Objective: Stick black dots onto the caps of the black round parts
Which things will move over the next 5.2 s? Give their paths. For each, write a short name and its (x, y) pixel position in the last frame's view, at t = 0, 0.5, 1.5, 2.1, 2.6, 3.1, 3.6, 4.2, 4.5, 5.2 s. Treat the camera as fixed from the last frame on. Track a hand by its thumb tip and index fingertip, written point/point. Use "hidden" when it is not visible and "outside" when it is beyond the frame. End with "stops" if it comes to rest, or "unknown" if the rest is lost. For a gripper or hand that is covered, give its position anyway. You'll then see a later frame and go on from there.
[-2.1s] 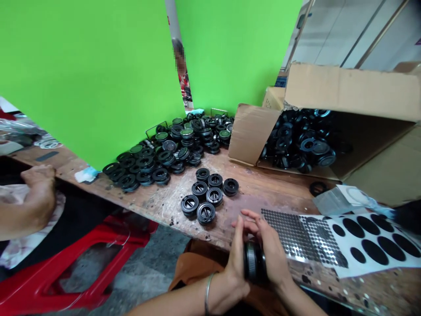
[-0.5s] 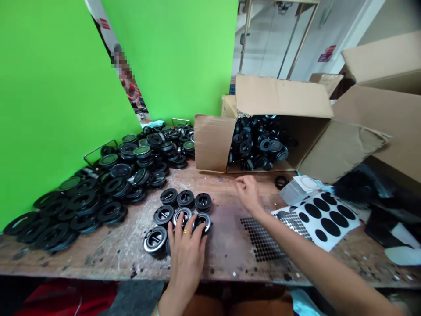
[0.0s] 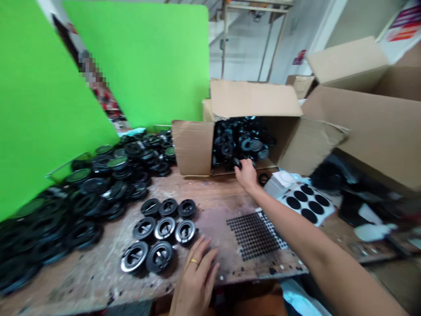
black round folding holder: (239, 164) (237, 176) (231, 234) (204, 248) (214, 243) (217, 253) (227, 263) (219, 257) (219, 255) (222, 253)
left hand: (212, 263)/(217, 251) (223, 253)/(228, 238) (209, 242)/(211, 221) (201, 242)/(195, 232) (198, 233)/(211, 235) (204, 240)/(214, 242) (220, 253)/(228, 254) (212, 244)/(215, 249) (211, 244)/(214, 247) (224, 256)/(222, 249)
right hand: (237, 166)/(237, 163) (239, 182)/(237, 177) (242, 220)/(238, 221) (248, 232)/(250, 234) (245, 245)/(243, 251) (247, 250)/(246, 256) (230, 248)/(230, 253) (254, 240)/(251, 241) (247, 250)/(244, 254) (240, 246)/(237, 250)

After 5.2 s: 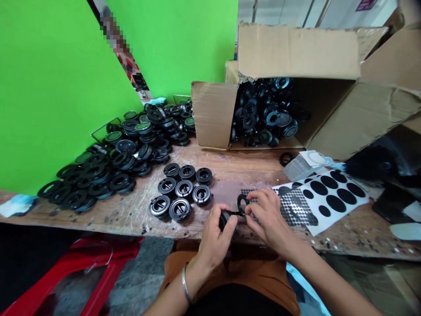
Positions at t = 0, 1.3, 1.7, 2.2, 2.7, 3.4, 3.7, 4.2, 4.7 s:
black round folding holder: (232, 215) (243, 220) (232, 219) (229, 219) (232, 226) (227, 228) (228, 221) stops
left hand: (234, 218)/(232, 212) (237, 227)/(240, 241) (208, 194)/(223, 210) (209, 196)/(221, 210) (219, 201)/(227, 217) (217, 201)/(225, 216) (211, 199)/(218, 213) stops
right hand: (250, 213)/(247, 216) (252, 214)/(249, 203) (257, 223)/(254, 226) (259, 223)/(258, 225) (243, 229)/(241, 232) (242, 240)/(229, 236) (260, 225)/(254, 218) (257, 214)/(254, 217) (254, 214)/(252, 217)

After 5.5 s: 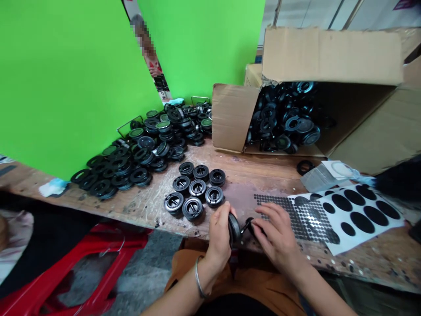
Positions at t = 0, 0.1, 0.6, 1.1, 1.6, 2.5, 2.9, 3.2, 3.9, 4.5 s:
black round folding holder: (240, 229) (239, 228) (238, 235) (227, 263) (208, 235) (214, 210) stops
black round folding holder: (305, 168) (305, 168) (305, 168) (305, 168) (305, 168) (317, 156) (287, 157) (262, 223) (246, 213) (242, 214)
left hand: (229, 202)/(233, 217) (227, 201)/(231, 218) (224, 206)/(229, 222) (224, 237)/(229, 230) (193, 229)/(193, 217) (216, 227)/(223, 219) (229, 231)/(235, 222) (243, 212)/(246, 200) (236, 225)/(240, 218) (222, 207)/(237, 216)

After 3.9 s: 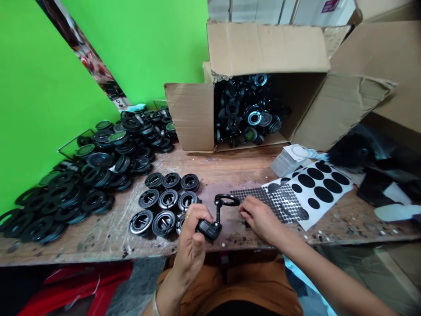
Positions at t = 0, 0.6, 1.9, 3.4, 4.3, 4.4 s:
black round folding holder: (216, 219) (213, 222) (227, 228) (233, 239) (226, 230) (226, 231)
left hand: (202, 238)/(212, 225) (188, 220)/(209, 224) (211, 215)/(222, 230) (218, 218)/(229, 239) (216, 217)/(218, 216) (213, 216)/(220, 218)
right hand: (245, 212)/(243, 217) (246, 222)/(246, 227) (254, 223)/(251, 226) (248, 237)/(237, 231) (253, 227)/(250, 230) (251, 227)/(249, 229)

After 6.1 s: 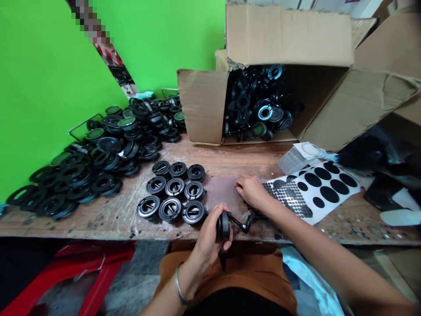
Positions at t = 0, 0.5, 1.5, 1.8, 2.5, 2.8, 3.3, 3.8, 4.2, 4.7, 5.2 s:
black round folding holder: (231, 225) (233, 224) (229, 220) (233, 221) (223, 214) (223, 215) (225, 215) (227, 217) (225, 215) (225, 219) (226, 226)
left hand: (224, 205)/(228, 212) (224, 207)/(227, 214) (223, 211)/(221, 213) (224, 214)/(223, 215) (211, 206)/(213, 208) (213, 209)/(214, 210) (215, 209)/(215, 210) (217, 212)/(216, 212) (210, 204)/(215, 208) (212, 206)/(215, 212) (212, 215)/(214, 215)
right hand: (239, 187)/(237, 191) (245, 188)/(243, 190) (249, 232)/(239, 221) (251, 228)/(241, 221) (248, 231)/(239, 212) (241, 231)/(232, 211) (244, 230)/(235, 211) (245, 226)/(234, 212) (253, 227)/(243, 212) (247, 233)/(237, 224) (245, 224)/(236, 221)

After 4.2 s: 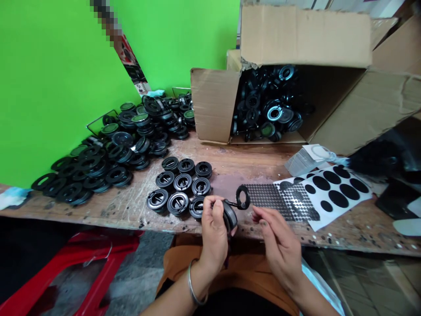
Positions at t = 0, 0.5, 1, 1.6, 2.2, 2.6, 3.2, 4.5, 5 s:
black round folding holder: (233, 209) (233, 213) (234, 218) (234, 221) (235, 257) (230, 261) (212, 240) (217, 168) (217, 168)
left hand: (218, 199)/(222, 204) (219, 201)/(222, 207) (220, 209)/(221, 210) (219, 207)/(224, 213) (224, 223)/(245, 224) (216, 224)/(236, 217) (208, 250)/(209, 220) (197, 224)/(205, 217) unknown
right hand: (260, 224)/(250, 208) (253, 229)/(244, 220) (251, 220)/(243, 216) (267, 211)/(266, 201) (242, 237)/(227, 213) (237, 236)/(218, 226) (221, 221)/(216, 215) (258, 132)/(257, 128) (237, 118)/(252, 103)

